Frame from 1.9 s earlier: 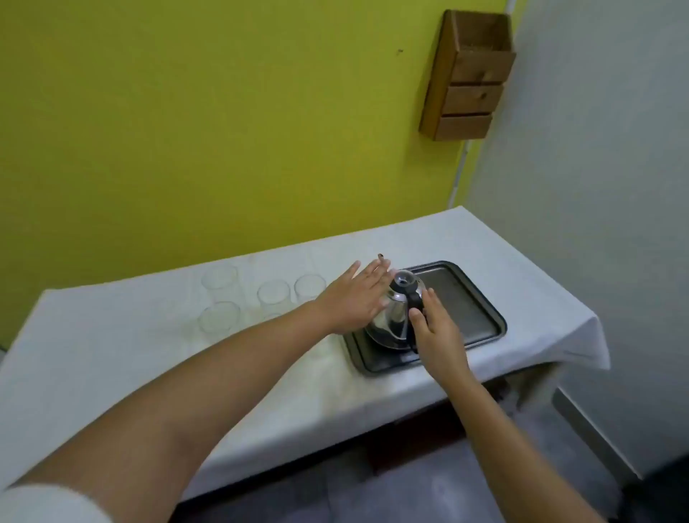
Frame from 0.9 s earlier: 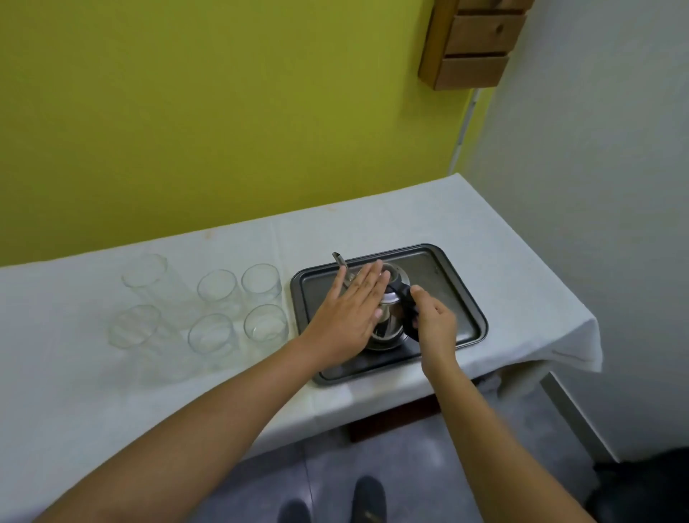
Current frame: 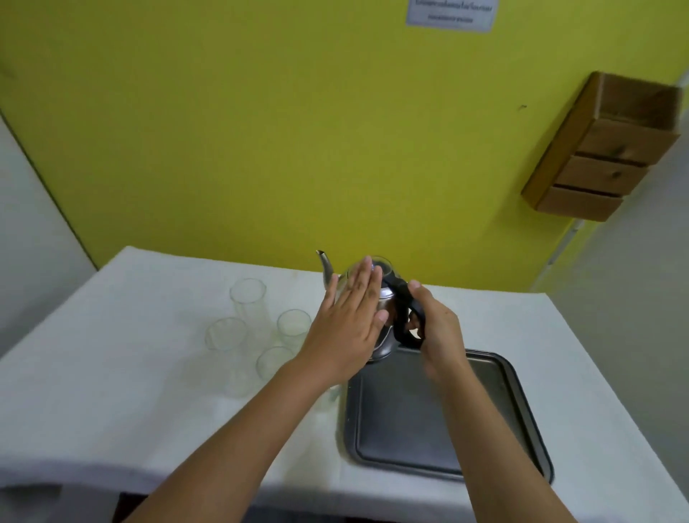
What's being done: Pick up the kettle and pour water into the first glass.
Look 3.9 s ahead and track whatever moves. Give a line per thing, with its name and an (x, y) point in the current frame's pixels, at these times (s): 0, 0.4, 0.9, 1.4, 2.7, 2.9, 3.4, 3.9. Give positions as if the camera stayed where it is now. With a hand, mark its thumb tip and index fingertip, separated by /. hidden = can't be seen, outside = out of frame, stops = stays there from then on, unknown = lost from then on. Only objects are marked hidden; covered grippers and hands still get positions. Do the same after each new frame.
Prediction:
stainless steel kettle with black handle: (372, 310) (316, 310) (311, 309) (311, 303) (313, 298) (315, 299) (314, 296) (311, 294)
left hand: (384, 306)/(376, 267) (322, 298)/(310, 262) (299, 297)/(290, 263) (295, 294)/(287, 260) (291, 291)/(276, 259) (290, 292)/(276, 261) (291, 291)/(274, 259) (287, 289)/(270, 258)
right hand: (409, 285)/(399, 300) (345, 270)/(343, 292) (321, 259)/(336, 287) (315, 252)/(334, 277) (304, 245)/(331, 273) (303, 246)/(329, 272) (301, 244)/(333, 268) (295, 241)/(328, 263)

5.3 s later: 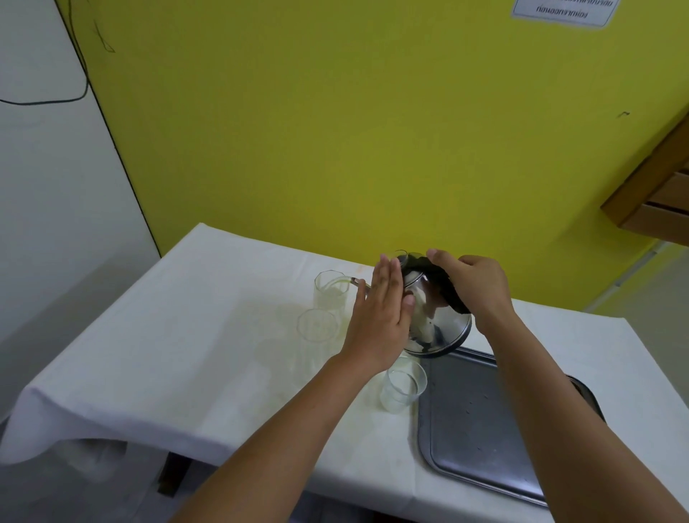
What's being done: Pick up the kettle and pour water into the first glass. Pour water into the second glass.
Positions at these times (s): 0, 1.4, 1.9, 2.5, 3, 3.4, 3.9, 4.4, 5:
stainless steel kettle with black handle: (426, 306) (489, 346) (487, 353) (485, 347) (490, 345) (491, 348) (518, 376) stops
left hand: (410, 293)/(394, 257) (460, 333)/(448, 292) (456, 342)/(442, 300) (458, 336)/(439, 295) (483, 328)/(472, 286) (502, 338)/(488, 293) (491, 359)/(479, 319) stops
right hand: (430, 250)/(457, 281) (491, 284)/(519, 319) (483, 292)/(506, 323) (480, 285)/(508, 316) (518, 289)/(513, 313) (534, 306)/(533, 333) (521, 316)/(549, 356) (510, 310)/(541, 347) (517, 312)/(543, 351)

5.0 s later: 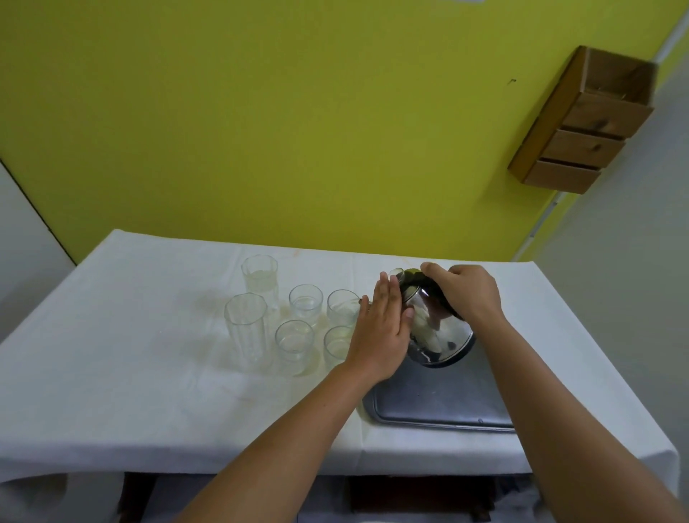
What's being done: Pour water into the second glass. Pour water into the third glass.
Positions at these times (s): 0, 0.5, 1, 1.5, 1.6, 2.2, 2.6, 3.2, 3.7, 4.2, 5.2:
stainless steel kettle with black handle: (432, 319) (429, 315) (376, 299) (334, 298) (332, 295) (323, 298) (321, 288) (322, 271) (324, 263) (317, 264) (326, 265)
left hand: (409, 307)/(392, 275) (436, 298)/(420, 260) (380, 282)/(351, 253) (314, 296)/(277, 266) (312, 294)/(276, 265) (305, 300)/(259, 275) (305, 292)/(258, 274) (311, 283)/(260, 272) (312, 276)/(264, 263) (305, 274)/(258, 263) (313, 279)/(263, 266)
right hand: (426, 263)/(450, 292) (456, 270)/(454, 303) (387, 246)/(395, 278) (304, 235)/(347, 259) (302, 235)/(344, 257) (286, 239)/(327, 260) (283, 236)/(324, 253) (275, 232)/(317, 238) (275, 227)/(318, 230) (267, 227)/(311, 229) (274, 226)/(318, 225)

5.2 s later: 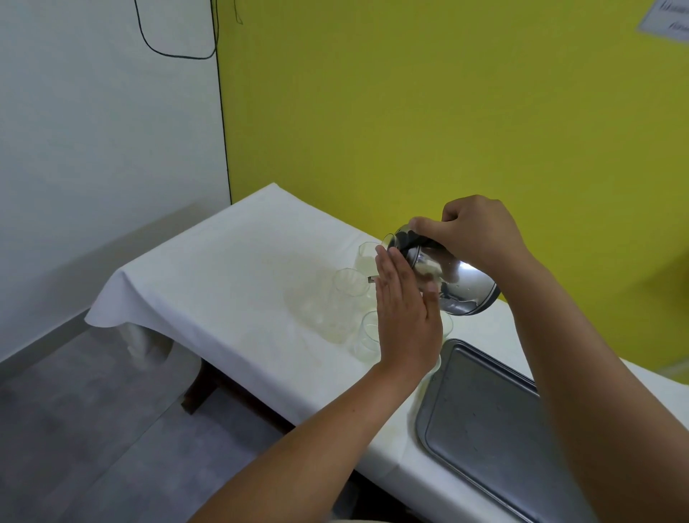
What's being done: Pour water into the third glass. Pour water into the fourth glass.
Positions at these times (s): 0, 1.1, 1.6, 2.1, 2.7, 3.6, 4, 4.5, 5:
stainless steel kettle with black handle: (446, 273) (472, 313) (499, 348) (492, 356) (485, 349) (494, 352) (529, 374) (531, 379) (523, 372)
left hand: (428, 280)/(388, 250) (468, 300)/(455, 256) (474, 343)/(446, 300) (464, 355)/(438, 313) (459, 347)/(427, 309) (493, 339)/(476, 295) (509, 368)/(481, 322) (503, 380)/(471, 337) (496, 382)/(462, 336)
right hand: (413, 219)/(454, 234) (498, 254)/(497, 285) (480, 279)/(516, 312) (467, 292)/(506, 322) (460, 285)/(499, 316) (519, 293)/(515, 321) (517, 309)/(546, 347) (503, 318)/(542, 348) (488, 312)/(533, 339)

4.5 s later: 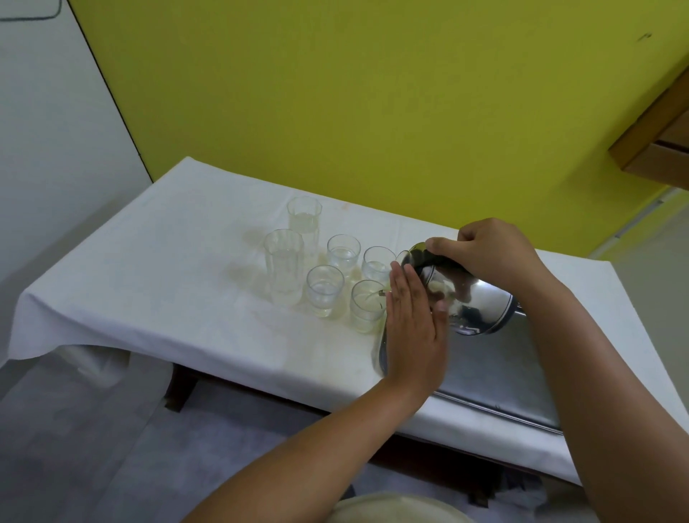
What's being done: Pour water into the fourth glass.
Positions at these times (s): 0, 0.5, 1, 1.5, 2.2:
stainless steel kettle with black handle: (462, 290) (453, 286) (442, 281) (453, 304) (447, 314)
left hand: (438, 298)/(404, 266) (431, 301)/(395, 267) (420, 300)/(386, 265) (430, 306)/(412, 265) (455, 310)/(463, 273)
right hand: (430, 240)/(468, 259) (415, 238)/(458, 252) (407, 237)/(448, 250) (445, 247)/(477, 280) (488, 306)/(466, 338)

